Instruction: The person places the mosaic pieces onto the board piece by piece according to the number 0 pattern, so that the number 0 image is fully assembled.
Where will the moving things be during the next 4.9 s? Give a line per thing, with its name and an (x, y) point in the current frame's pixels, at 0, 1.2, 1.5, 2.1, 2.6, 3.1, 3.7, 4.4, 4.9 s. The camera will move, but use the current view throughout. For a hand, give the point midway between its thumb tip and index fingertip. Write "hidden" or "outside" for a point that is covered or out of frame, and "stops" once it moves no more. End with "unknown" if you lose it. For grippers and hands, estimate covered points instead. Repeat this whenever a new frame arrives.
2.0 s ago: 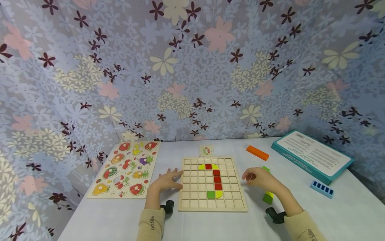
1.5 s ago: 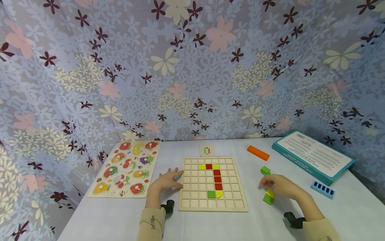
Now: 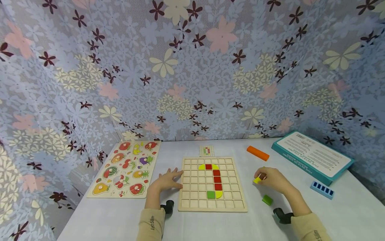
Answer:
yellow quarter-circle mosaic tile: (257, 180) (235, 180) (230, 180) (219, 182) (214, 183) (207, 187) (202, 193) stops
right hand: (261, 181) (239, 179) (233, 179) (224, 180) (218, 182) (210, 185) (207, 191) (209, 193) (212, 187)

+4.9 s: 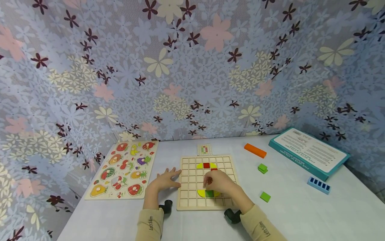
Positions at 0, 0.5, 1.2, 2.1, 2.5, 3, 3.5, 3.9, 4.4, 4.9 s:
green square mosaic tile: (263, 167) (263, 167) (263, 167) (259, 168) (258, 168) (256, 170) (253, 170) (246, 165) (238, 165) (233, 165)
green square mosaic tile: (263, 171) (263, 171) (263, 171) hidden hidden (255, 174) stops
right hand: (210, 186) (220, 176) (237, 165) (257, 166) (260, 170) (258, 171) (256, 169) (250, 165) (243, 164) (238, 164)

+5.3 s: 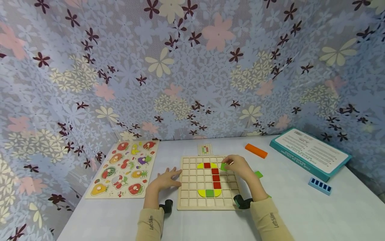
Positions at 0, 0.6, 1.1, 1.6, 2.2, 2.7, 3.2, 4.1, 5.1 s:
green square mosaic tile: (224, 167) (210, 171) (202, 171) stops
right hand: (228, 164) (215, 168) (207, 167) (206, 168) (207, 169) (211, 169) (223, 169) (246, 175) (265, 192)

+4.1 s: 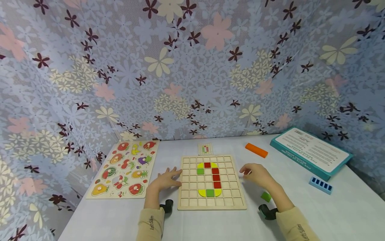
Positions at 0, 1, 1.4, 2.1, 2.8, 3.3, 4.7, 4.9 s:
green square mosaic tile: (266, 196) (267, 196) (259, 187) (252, 182) (238, 176) (226, 174) (205, 174) (203, 174)
right hand: (246, 175) (265, 192) (258, 187) (254, 178) (242, 174) (230, 172) (210, 172) (208, 171)

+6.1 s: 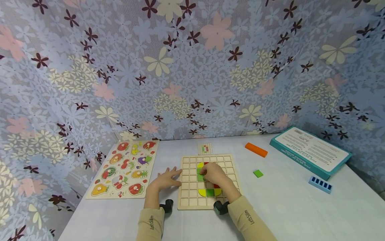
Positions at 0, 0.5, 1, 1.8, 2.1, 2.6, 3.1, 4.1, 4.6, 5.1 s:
green square mosaic tile: (258, 173) (258, 173) (258, 173) (258, 173) (258, 173) (256, 172) (255, 172) (243, 165) (236, 165) (227, 167)
right hand: (206, 175) (211, 174) (224, 169) (244, 166) (252, 167) (258, 172) (259, 172) (247, 165) (239, 166) (231, 166)

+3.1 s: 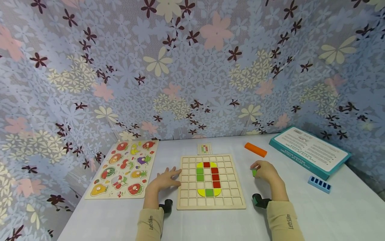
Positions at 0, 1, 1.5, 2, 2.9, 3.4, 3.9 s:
green square mosaic tile: (255, 172) (242, 166) (236, 166) (226, 168) (210, 175) (201, 179) (201, 182)
right hand: (258, 173) (246, 165) (239, 166) (230, 167) (214, 173) (207, 176) (206, 179)

